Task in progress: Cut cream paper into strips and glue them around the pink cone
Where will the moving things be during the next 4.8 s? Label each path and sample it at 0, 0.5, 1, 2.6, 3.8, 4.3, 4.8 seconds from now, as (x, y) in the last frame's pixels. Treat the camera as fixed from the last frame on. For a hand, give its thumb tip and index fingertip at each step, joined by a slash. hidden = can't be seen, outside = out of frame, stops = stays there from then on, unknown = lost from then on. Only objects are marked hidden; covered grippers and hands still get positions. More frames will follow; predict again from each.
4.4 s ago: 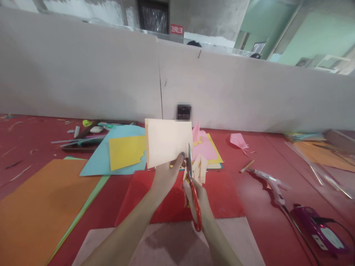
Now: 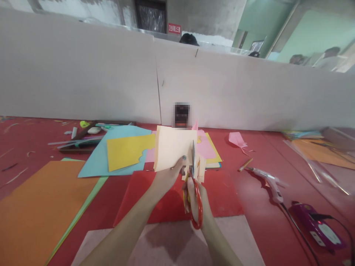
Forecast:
cream paper sheet: (175, 148) (174, 147) (181, 150) (183, 153) (182, 151) (151, 139) (166, 143)
red and yellow handled scissors: (194, 185) (194, 185) (198, 182) (200, 183) (206, 179) (185, 191) (188, 189)
left hand: (184, 159)/(181, 174) (184, 158)/(180, 174) (188, 163)/(184, 179) (192, 164)/(186, 180) (187, 161)/(181, 177) (170, 147)/(171, 160) (178, 153)/(178, 166)
right hand: (189, 177)/(184, 190) (188, 179)/(186, 192) (194, 175)/(185, 183) (197, 174)/(189, 186) (197, 173)/(197, 190) (174, 188)/(179, 195) (178, 184)/(180, 194)

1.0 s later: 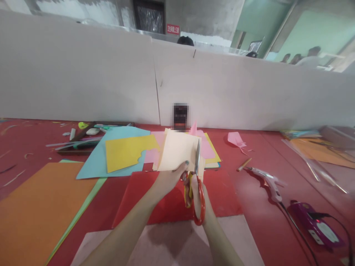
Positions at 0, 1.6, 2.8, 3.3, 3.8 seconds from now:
cream paper sheet: (180, 151) (182, 153) (181, 151) (150, 140) (164, 144)
red and yellow handled scissors: (196, 183) (198, 183) (204, 179) (184, 191) (187, 189)
left hand: (187, 164)/(183, 180) (190, 165)/(185, 181) (185, 162)/(180, 178) (168, 148)/(169, 161) (176, 153)/(176, 167)
right hand: (193, 175)/(183, 184) (196, 175)/(188, 187) (195, 174)/(196, 190) (173, 188)/(178, 195) (177, 185)/(179, 194)

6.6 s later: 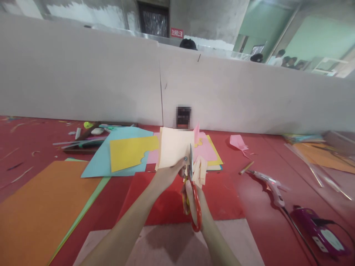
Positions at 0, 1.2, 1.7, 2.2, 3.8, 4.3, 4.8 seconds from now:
cream paper sheet: (176, 148) (177, 147) (183, 150) (185, 151) (188, 155) stops
left hand: (184, 159)/(182, 175) (184, 157)/(183, 170) (188, 162)/(184, 178) (189, 162)/(185, 178) (194, 167)/(190, 182) stops

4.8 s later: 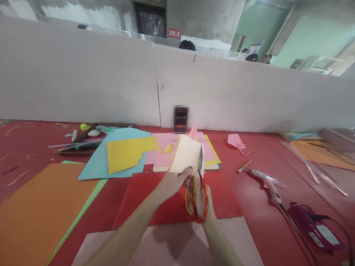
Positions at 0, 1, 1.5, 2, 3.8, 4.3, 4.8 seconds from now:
cream paper sheet: (186, 155) (192, 158) (190, 156) (159, 135) (174, 141) stops
red and yellow handled scissors: hidden (210, 180) (208, 181) (188, 190) stops
left hand: (191, 167)/(187, 181) (187, 163)/(183, 179) (187, 171)/(185, 181) (169, 149)/(171, 157) (178, 157)/(182, 162) stops

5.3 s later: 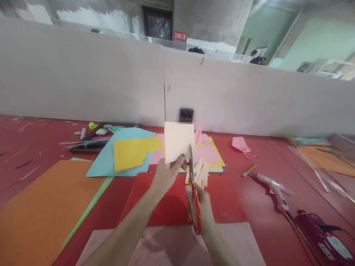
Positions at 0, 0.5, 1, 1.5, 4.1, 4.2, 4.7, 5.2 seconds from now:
cream paper sheet: (179, 141) (179, 142) (188, 148) (189, 150) (195, 157) (195, 157) (198, 161) (172, 135)
red and yellow handled scissors: (194, 190) (195, 189) (199, 187) (200, 188) (203, 186) (203, 186) (210, 182) (196, 184)
left hand: (184, 157)/(183, 167) (183, 157)/(183, 166) (190, 164)/(189, 175) (191, 165)/(188, 176) (198, 172)/(195, 180) (198, 171)/(194, 180) (195, 176)/(195, 182) (174, 149)/(177, 155)
right hand: (185, 187)/(190, 197) (187, 185)/(189, 197) (195, 180)/(190, 188) (194, 182)/(189, 191) (199, 177)/(193, 188) (199, 177)/(193, 188) (201, 177)/(202, 190) (188, 184)/(187, 189)

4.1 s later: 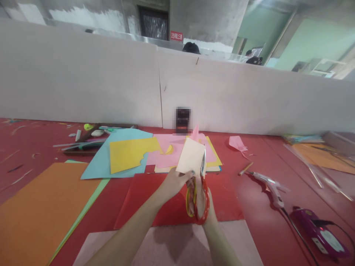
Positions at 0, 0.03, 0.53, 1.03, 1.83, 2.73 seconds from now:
cream paper sheet: (191, 157) (191, 157) (194, 161) (167, 135) (160, 135) (177, 142)
red and yellow handled scissors: (200, 186) (200, 186) (207, 181) (193, 184) (183, 196) (190, 192)
left hand: (194, 172)/(191, 180) (194, 171)/(191, 180) (192, 176)/(192, 182) (170, 149)/(173, 155) (168, 150)/(171, 152) (180, 157)/(183, 160)
right hand: (196, 177)/(189, 188) (195, 177)/(190, 189) (197, 177)/(198, 190) (184, 184)/(184, 190) (173, 194)/(180, 200) (181, 185)/(183, 193)

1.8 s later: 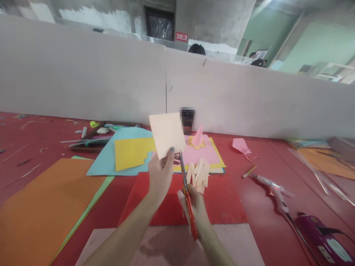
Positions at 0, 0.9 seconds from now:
cream paper sheet: (167, 134) (183, 141)
red and yellow handled scissors: (187, 196) (194, 192)
left hand: (174, 150)/(176, 152) (185, 157)/(188, 160)
right hand: (177, 194)/(184, 199) (185, 184)/(187, 192)

